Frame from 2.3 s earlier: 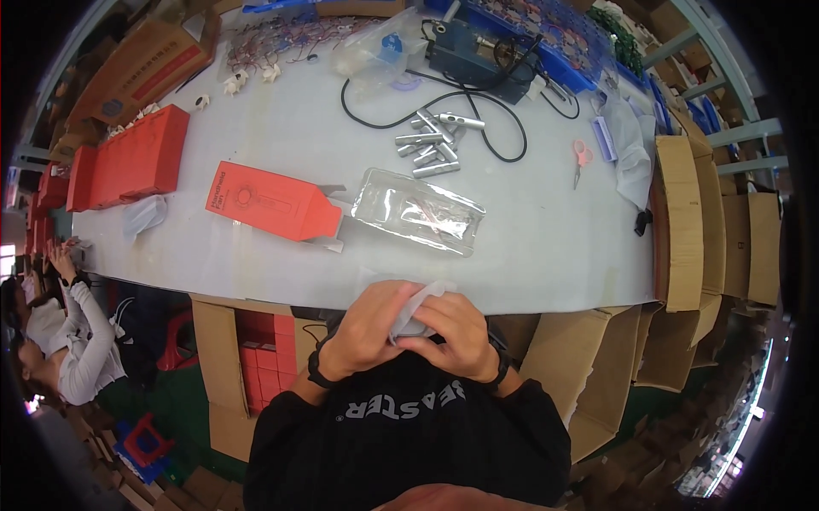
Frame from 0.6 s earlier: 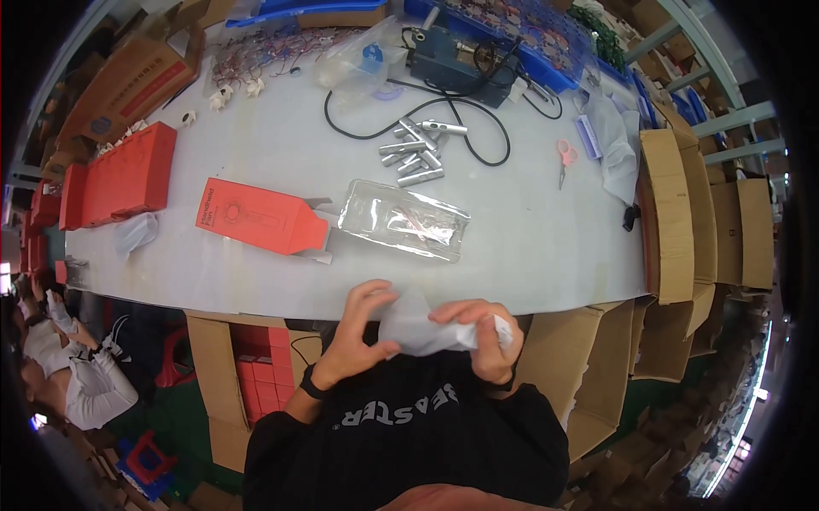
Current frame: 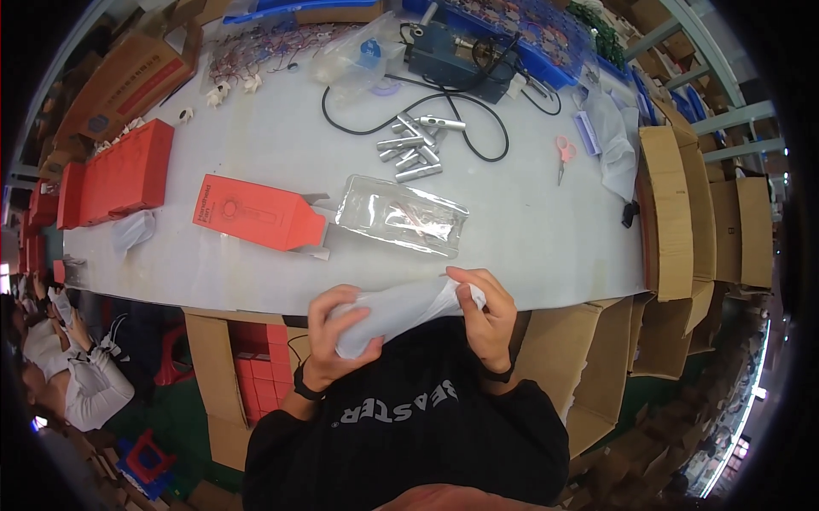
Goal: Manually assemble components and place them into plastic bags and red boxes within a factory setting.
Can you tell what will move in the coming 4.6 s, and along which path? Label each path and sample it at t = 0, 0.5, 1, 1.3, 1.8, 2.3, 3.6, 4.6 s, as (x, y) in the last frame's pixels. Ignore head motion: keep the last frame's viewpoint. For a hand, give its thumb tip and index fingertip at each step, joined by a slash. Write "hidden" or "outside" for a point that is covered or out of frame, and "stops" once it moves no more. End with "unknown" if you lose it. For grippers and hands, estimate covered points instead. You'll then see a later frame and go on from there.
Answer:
fan in white plastic sleeve: (402, 310) (398, 304) (374, 306) (375, 300) (395, 305) (422, 212) (403, 210) (417, 208)
clear plastic tray: (401, 215) (401, 215) (401, 215) (401, 215) (401, 215) (401, 215) (400, 222) (407, 232)
left hand: (383, 341)/(364, 307) (364, 330)/(325, 268) (354, 354)/(304, 279) (358, 349)/(295, 276) (386, 356)/(337, 312) (389, 266)/(346, 212) (375, 256)/(370, 226) (378, 257)/(389, 224)
right hand: (458, 287)/(443, 279) (477, 299)/(467, 293) (451, 289)/(446, 276) (459, 287)/(452, 275) (462, 289)/(456, 260) (472, 234)/(477, 212) (447, 238)/(457, 209) (474, 204)/(476, 195)

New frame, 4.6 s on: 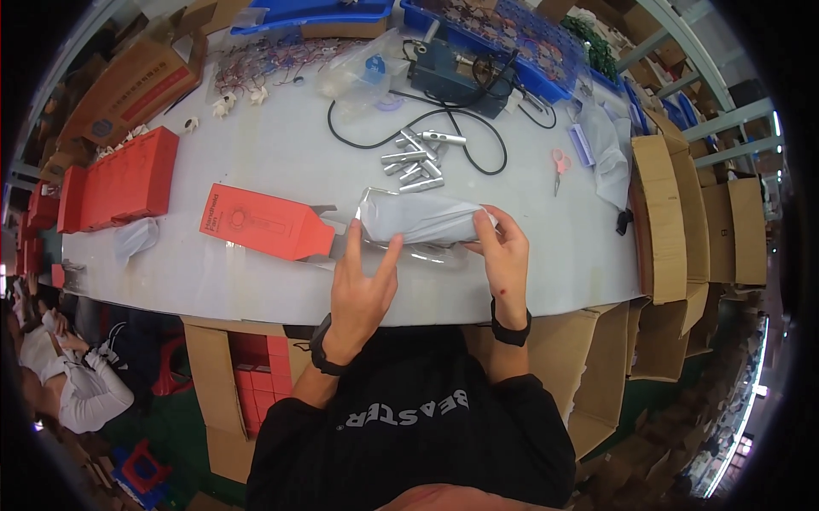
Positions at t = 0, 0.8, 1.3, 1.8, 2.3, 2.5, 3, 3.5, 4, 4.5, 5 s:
fan in white plastic sleeve: (421, 220) (415, 230) (413, 231) (411, 232) (410, 231) (410, 230) (413, 227) (398, 223) (404, 226) (391, 223) (401, 246)
clear plastic tray: (412, 243) (412, 237) (412, 236) (410, 234) (409, 233) (410, 232) (411, 230) (398, 226) (402, 227) (392, 228) (399, 244)
red product box: (266, 224) (266, 224) (266, 224) (266, 224) (266, 224) (266, 224) (266, 224) (264, 225) (274, 214) (285, 213) (302, 219)
left hand: (383, 267)/(395, 235) (388, 266)/(401, 238) (383, 267)/(397, 240) (387, 268)/(399, 242) (386, 268)/(398, 243) (387, 267)/(399, 241) (384, 270)/(396, 243) (314, 262)/(281, 230) (316, 265)/(301, 228) (329, 269)/(315, 234) (347, 281)/(335, 247)
right hand: (476, 215)/(477, 207) (459, 232)/(463, 231) (466, 250)/(465, 239) (463, 252)/(464, 246) (468, 261)/(467, 252) (470, 256)/(465, 244) (461, 250)/(456, 214) (411, 259)/(419, 193) (423, 256)/(417, 200) (406, 258)/(399, 198) (408, 257)/(420, 206)

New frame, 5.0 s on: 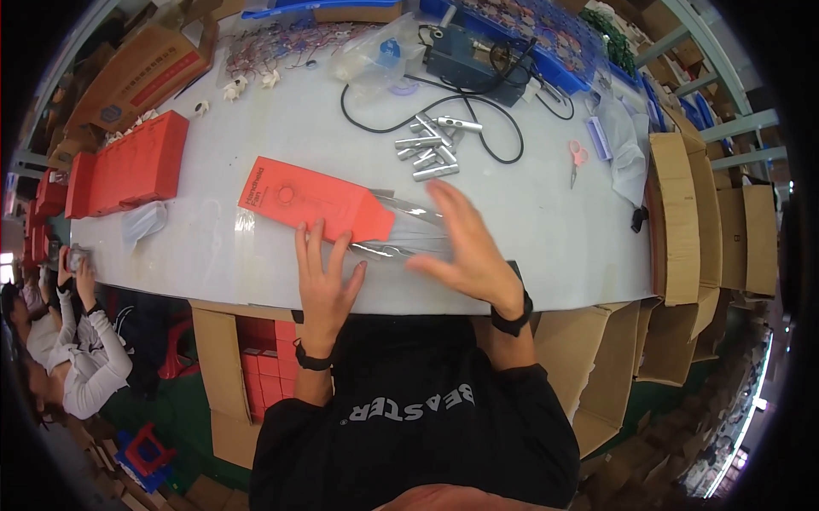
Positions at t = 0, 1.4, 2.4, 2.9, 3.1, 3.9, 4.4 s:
clear plastic tray: (412, 230) (306, 184) (306, 162) (325, 156) (323, 156) (343, 226) (362, 254)
red product box: (314, 202) (299, 259) (303, 238) (306, 230) (305, 232) (341, 231) (363, 253)
left hand: (358, 267)/(346, 231) (309, 250)/(264, 198) (321, 233)/(274, 177) (331, 239)/(287, 179) (332, 250)/(287, 179) (343, 261)/(308, 187) (327, 266)/(302, 212)
right hand: (421, 244)/(435, 192) (370, 222)/(375, 206) (342, 216)/(356, 179) (333, 248)/(307, 214) (346, 245)/(310, 220) (395, 260)/(392, 236) (408, 253)/(407, 169)

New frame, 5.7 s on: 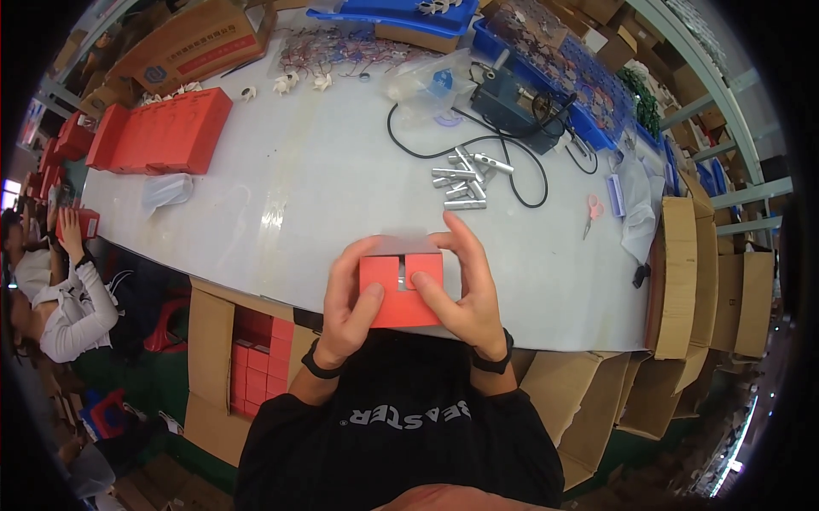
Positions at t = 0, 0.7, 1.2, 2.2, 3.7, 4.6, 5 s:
red product box: (401, 287) (404, 295) (401, 292) (398, 293) (170, 132) (131, 126) (126, 133)
left hand: (376, 291)/(376, 243) (375, 284)/(391, 257) (376, 281)/(392, 245) (384, 279)/(383, 277) (173, 164)/(144, 155) (132, 145)/(116, 153) (125, 179)/(115, 179)
right hand: (420, 279)/(421, 234) (410, 307)/(407, 263) (410, 286)/(405, 258) (416, 301)/(404, 267) (419, 310)/(431, 278) (428, 310)/(434, 287) (429, 310)/(434, 287)

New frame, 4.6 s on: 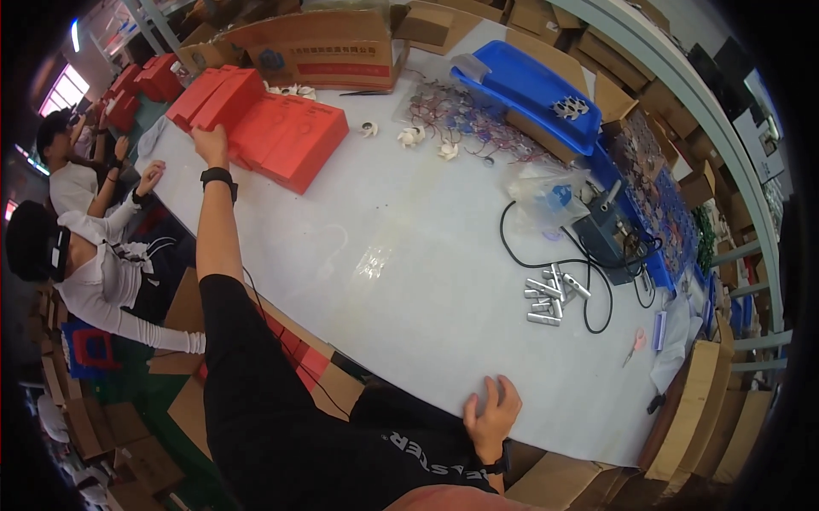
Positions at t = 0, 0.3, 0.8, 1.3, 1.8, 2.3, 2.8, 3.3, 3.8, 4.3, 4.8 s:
red product box: hidden hidden hidden (314, 352) (294, 353) (281, 361) (467, 389) (516, 405) (520, 392) (518, 400) (518, 402)
left hand: (223, 121)/(203, 121) (210, 159)/(197, 151) (310, 362)/(307, 363) (332, 362)/(305, 343) (301, 367)/(275, 347) (224, 370)/(231, 347) (407, 333)/(420, 324) (506, 410)/(531, 354) (518, 417)/(551, 387) (513, 445)/(557, 413) (508, 445)/(552, 412)
right hand: (475, 397)/(489, 380) (476, 398)/(489, 380) (486, 393)/(496, 375) (489, 396)/(500, 378) (484, 394)/(496, 377) (469, 405)/(492, 382) (482, 435)/(528, 390) (532, 421)/(552, 392) (512, 443)/(553, 417) stops

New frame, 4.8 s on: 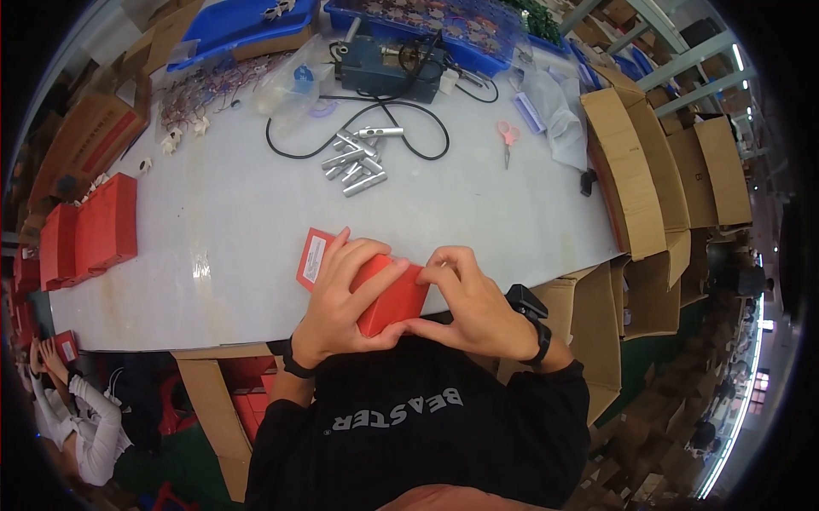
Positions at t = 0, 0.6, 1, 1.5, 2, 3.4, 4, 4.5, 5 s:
red product box: (366, 281) (359, 284) (365, 285) (360, 283) (361, 290) (370, 270) (362, 265) (358, 268) (348, 271)
left hand: (403, 329)/(408, 267) (382, 300)/(368, 243) (387, 297)/(373, 250) (366, 287)/(353, 247) (364, 301)/(348, 264) (412, 304)/(399, 238) (398, 293)/(374, 231) (388, 300)/(358, 236) (374, 306)/(342, 259)
right hand: (412, 327)/(422, 274) (398, 326)/(405, 279) (402, 329)/(417, 285) (433, 305)/(449, 277) (494, 302)/(484, 293) (436, 292)/(427, 251) (430, 274)/(412, 231) (425, 274)/(412, 232) (404, 252)/(414, 209)

